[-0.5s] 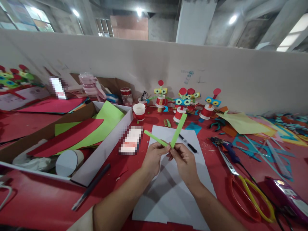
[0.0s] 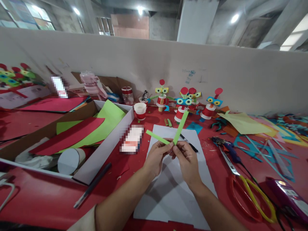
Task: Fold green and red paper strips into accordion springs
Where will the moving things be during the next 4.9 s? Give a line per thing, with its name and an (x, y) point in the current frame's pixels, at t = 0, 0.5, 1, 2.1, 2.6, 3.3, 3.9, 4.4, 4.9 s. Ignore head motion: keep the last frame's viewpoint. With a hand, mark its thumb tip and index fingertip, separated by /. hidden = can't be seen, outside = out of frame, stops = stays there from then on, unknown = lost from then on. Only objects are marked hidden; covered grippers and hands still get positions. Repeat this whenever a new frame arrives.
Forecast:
left hand: (175, 143)/(175, 142) (175, 145)/(173, 142) (178, 145)/(178, 148) (171, 142)/(169, 145) (173, 144)/(172, 146) (174, 143)/(171, 146) (174, 144)/(171, 142) (176, 146)/(175, 144) (174, 145)/(172, 143)
right hand: (174, 146)/(173, 147) (174, 145)/(173, 147) (176, 145)/(175, 148) (169, 150)/(172, 142) (175, 148)/(173, 146) (173, 148)/(172, 143) (174, 146)/(175, 144) (176, 143)/(175, 145) (176, 143)/(175, 144)

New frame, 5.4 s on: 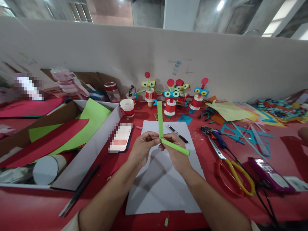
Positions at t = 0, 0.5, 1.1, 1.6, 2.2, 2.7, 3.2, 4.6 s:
joined green paper strips: (162, 139) (161, 136) (161, 136) (161, 137) (160, 137) (159, 136) (158, 135) (154, 133)
left hand: (162, 139)/(158, 137) (161, 138)/(157, 134) (164, 140)/(164, 132) (161, 138)/(160, 135) (162, 139)/(162, 138) (163, 137)/(162, 138) (161, 136)/(159, 135) (157, 133)/(155, 135)
right hand: (162, 140)/(162, 139) (160, 142)/(160, 135) (163, 138)/(163, 138) (161, 141)/(165, 136) (162, 139)/(162, 140) (163, 139)/(162, 138) (179, 128)/(181, 130) (181, 127)/(180, 131)

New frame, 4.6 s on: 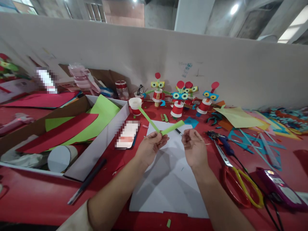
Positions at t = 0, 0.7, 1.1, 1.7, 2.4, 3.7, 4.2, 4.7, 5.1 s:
joined green paper strips: (161, 133) (170, 137) (177, 133) (170, 137) (169, 136) (168, 136) (169, 139) (169, 140) (167, 138)
left hand: (164, 134)/(162, 135) (173, 140)/(173, 141) (154, 127)/(170, 131) (173, 140)/(171, 143) (168, 136)/(166, 141) (168, 137)/(168, 135) (170, 139)/(168, 135) (171, 142)/(170, 138) (169, 139)/(168, 136)
right hand: (189, 130)/(188, 133) (171, 139)/(168, 135) (178, 133)/(177, 136) (170, 138)/(171, 139) (170, 140)/(170, 137) (169, 140)/(170, 136) (171, 142)/(167, 141) (173, 142)/(169, 145) (169, 143)/(167, 139)

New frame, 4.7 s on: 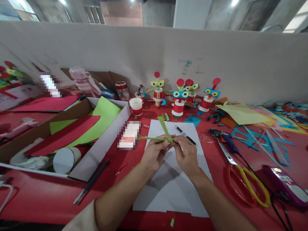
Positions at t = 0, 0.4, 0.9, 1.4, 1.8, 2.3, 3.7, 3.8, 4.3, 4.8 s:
joined green paper strips: (170, 140) (168, 138) (170, 138) (178, 135) (175, 136) (172, 136) (171, 136) (172, 137) (173, 137) (171, 140)
right hand: (174, 141)/(170, 144) (170, 143)/(168, 139) (170, 140)/(164, 136) (176, 136)/(173, 135) (175, 136)/(172, 133) (172, 137)/(168, 135) (172, 138)/(173, 136) (173, 138)/(174, 135) (173, 138)/(175, 136) (170, 140)/(172, 138)

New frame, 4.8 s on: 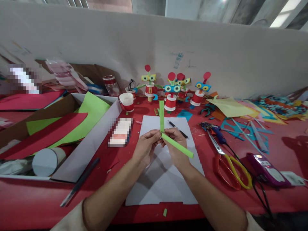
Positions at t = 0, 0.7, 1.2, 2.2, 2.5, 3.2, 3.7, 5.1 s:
left hand: (164, 133)/(163, 134) (161, 132)/(159, 131) (164, 134)/(163, 128) (162, 134)/(161, 134) (162, 132)/(160, 132) (159, 130)/(156, 133) (161, 130)/(160, 132) (162, 133)/(160, 130)
right hand: (162, 134)/(163, 133) (158, 138)/(157, 133) (164, 133)/(164, 132) (160, 135)/(159, 135) (162, 134)/(160, 133) (160, 136)/(160, 130) (164, 134)/(161, 132) (162, 134)/(162, 130)

